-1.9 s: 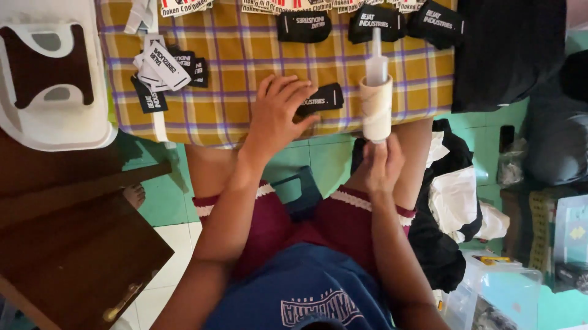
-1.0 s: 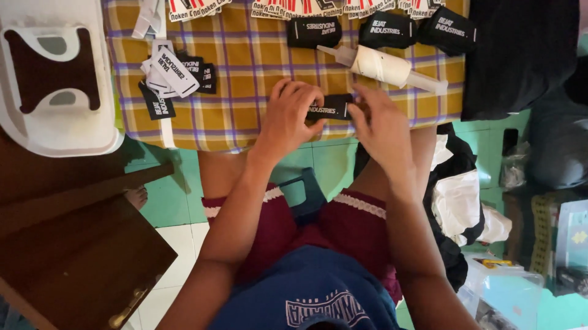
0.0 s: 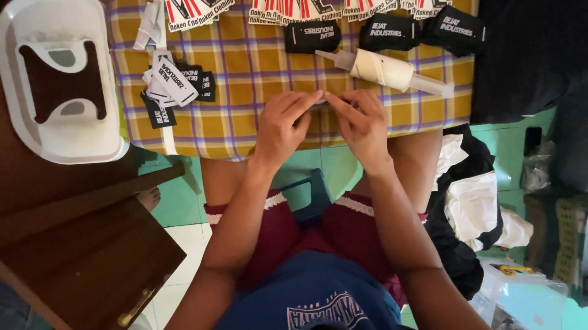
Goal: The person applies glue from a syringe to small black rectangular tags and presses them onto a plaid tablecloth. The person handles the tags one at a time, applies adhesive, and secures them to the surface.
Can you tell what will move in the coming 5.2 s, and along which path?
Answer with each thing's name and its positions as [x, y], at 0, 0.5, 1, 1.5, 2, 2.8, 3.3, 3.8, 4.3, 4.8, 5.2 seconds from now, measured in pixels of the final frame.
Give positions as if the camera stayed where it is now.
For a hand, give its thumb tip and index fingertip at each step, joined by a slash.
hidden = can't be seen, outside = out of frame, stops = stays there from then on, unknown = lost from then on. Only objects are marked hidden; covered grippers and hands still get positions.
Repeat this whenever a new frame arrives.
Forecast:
small stack of black tags: [322, 100] [322, 100] [314, 101] [303, 109] [317, 112] [293, 107] [312, 110] [310, 102] [308, 102] [313, 99] [312, 97]
left hand: [308, 104]/[323, 94] [317, 101]/[321, 93] [309, 107]/[316, 88] [296, 105]/[300, 92] [310, 135]/[301, 111] [289, 96]/[283, 61] [314, 109]/[285, 63] [312, 101]/[325, 94] [303, 96]/[316, 98] [311, 98]/[324, 113] [300, 97]/[306, 82]
right hand: [338, 101]/[326, 95] [334, 101]/[325, 92] [340, 98]/[329, 93] [314, 122]/[325, 112] [319, 121]/[327, 118] [309, 119]/[318, 120] [312, 109]/[312, 97] [315, 95]/[324, 76] [313, 97]/[324, 83] [314, 96]/[318, 79] [325, 92]/[335, 76]

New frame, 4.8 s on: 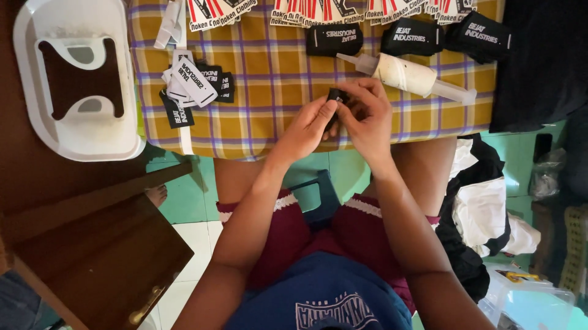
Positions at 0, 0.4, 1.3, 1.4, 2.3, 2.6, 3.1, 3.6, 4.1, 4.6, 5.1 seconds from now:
syringe with cardboard sleeve: [406, 76] [406, 76] [406, 76] [406, 76] [442, 84] [448, 85] [445, 85] [455, 86] [455, 84] [436, 117] [390, 121]
small stack of black tags: [335, 103] [335, 100] [316, 83] [316, 85] [335, 72] stops
black tag with white back: [194, 82] [194, 82] [194, 82] [194, 82] [194, 82] [194, 82] [195, 90] [196, 99] [297, 119] [343, 126] [360, 131]
left hand: [333, 102]/[345, 117] [322, 101]/[329, 86] [308, 73]/[319, 66] [308, 74]/[317, 67] [332, 69]/[327, 57] [232, 97]/[214, 69] [218, 87]/[213, 86] [205, 88]/[209, 85] [277, 101]/[271, 104] [328, 124]/[341, 123] [359, 138]/[360, 131]
right hand: [336, 100]/[341, 83] [347, 96]/[358, 80] [439, 99]/[445, 70] [433, 103]/[444, 67] [464, 97]/[467, 73] [462, 97]/[469, 76] [462, 97]/[468, 78] [468, 97]/[474, 77] [465, 98]/[477, 79] [403, 154]/[415, 133] [388, 160]/[409, 136]

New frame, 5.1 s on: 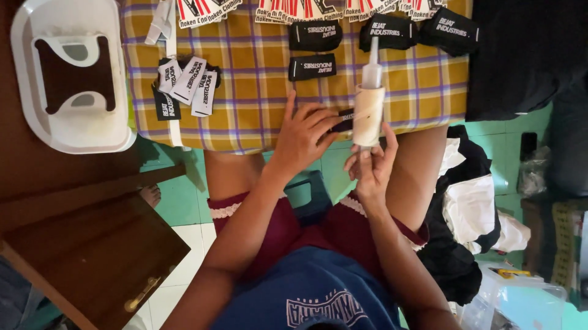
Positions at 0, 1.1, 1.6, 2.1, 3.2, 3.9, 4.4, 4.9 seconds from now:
syringe with cardboard sleeve: [368, 112] [359, 117] [351, 119] [400, 116] [391, 112] [398, 115] stops
black tag with white back: [340, 121] [339, 120] [348, 121] [354, 123] [355, 123] [349, 121] [344, 116] [356, 106]
left hand: [340, 129]/[341, 122] [336, 127]/[334, 127] [338, 128]/[335, 120] [354, 118]/[350, 111] [363, 108]/[355, 109] [341, 114]/[336, 119] [362, 137]/[344, 105] [360, 140]/[356, 116]
right hand: [369, 150]/[388, 126] [368, 151]/[371, 155] [359, 151]/[363, 155] [396, 149]/[394, 154] [388, 145]/[386, 152] [393, 150]/[389, 156] [396, 147]/[394, 155] [397, 147]/[394, 154]

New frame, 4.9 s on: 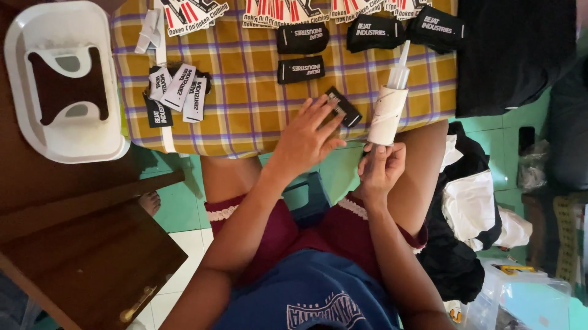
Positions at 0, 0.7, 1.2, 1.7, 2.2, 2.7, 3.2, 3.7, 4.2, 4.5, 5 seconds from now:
syringe with cardboard sleeve: [389, 112] [402, 107] [391, 104] [388, 108] [343, 120] [362, 121] [383, 114] [374, 110] [365, 112] [363, 111] [347, 124]
black tag with white back: [342, 107] [351, 78] stops
black tag with white back: [195, 99] [195, 99] [193, 94] [318, 128] [318, 127] [323, 126] [320, 122] [315, 126] [308, 117] [313, 121] [321, 121]
left hand: [348, 141]/[344, 117] [319, 107]/[314, 91] [201, 108]/[195, 95] [316, 127]/[310, 124] [310, 121]/[304, 123] [313, 122]/[308, 123] [308, 126]/[328, 125] [324, 130]/[322, 117] [308, 116]/[296, 112] [319, 120]/[304, 117] [327, 123]/[316, 116]
right hand: [385, 146]/[383, 153] [392, 144]/[392, 151] [384, 140]/[384, 147] [383, 143]/[383, 150] [346, 155]/[352, 160] [360, 158]/[364, 163] [381, 149]/[385, 155] [374, 144]/[376, 150] [368, 146]/[370, 152] [361, 148]/[366, 152] [342, 162]/[351, 163]

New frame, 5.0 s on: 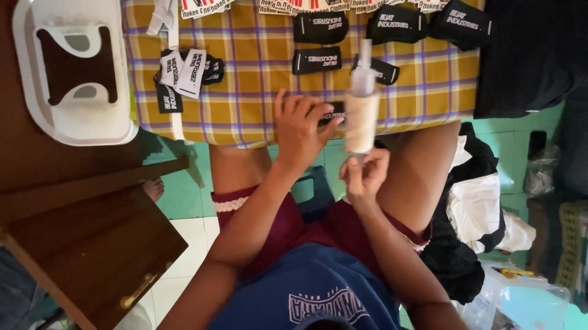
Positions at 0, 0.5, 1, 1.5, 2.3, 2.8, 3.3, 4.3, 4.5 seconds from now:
syringe with cardboard sleeve: [361, 118] [364, 106] [352, 114] [338, 110] [380, 105] [387, 104] stops
black tag with white back: [192, 73] [192, 73] [192, 73] [192, 73] [193, 73] [249, 69] [337, 108] [301, 98] [298, 100]
left hand: [341, 116]/[330, 108] [321, 113]/[322, 104] [322, 111]/[321, 113] [324, 114]/[322, 116] [203, 100]/[190, 70] [239, 84]/[245, 73] [329, 105]/[330, 99] [300, 100]/[274, 74] [296, 95]/[294, 89]
right hand: [354, 157]/[363, 159] [367, 151]/[372, 152] [358, 155]/[362, 154] [348, 150]/[351, 150] [376, 147]/[382, 149] [380, 144]/[385, 147] stops

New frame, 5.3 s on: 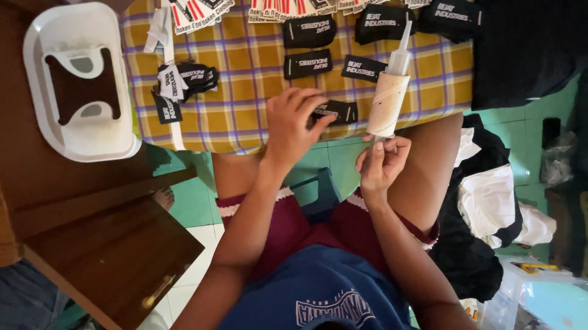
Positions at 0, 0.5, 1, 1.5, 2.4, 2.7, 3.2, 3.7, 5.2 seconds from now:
syringe with cardboard sleeve: [389, 102] [384, 101] [384, 101] [382, 101] [337, 115] [401, 109] [418, 106] [419, 103] [394, 97]
black tag with white back: [329, 111] [334, 111] [333, 112] [335, 113] [338, 112] [335, 113] [340, 113] [359, 84] [363, 70]
left hand: [335, 114]/[326, 101] [322, 110]/[328, 107] [334, 122]/[327, 106] [334, 124]/[328, 116] [324, 117]/[319, 121] [328, 121]/[322, 120] [339, 125]/[338, 116] [355, 99]/[356, 88] [177, 101]/[178, 92]
right hand: [384, 143]/[388, 145] [374, 142]/[382, 144] [374, 143]/[382, 145] [374, 143]/[381, 145] [349, 155]/[353, 154] [394, 150]/[401, 149] [406, 148]/[411, 148] [408, 147]/[411, 147] [386, 144]/[393, 143]

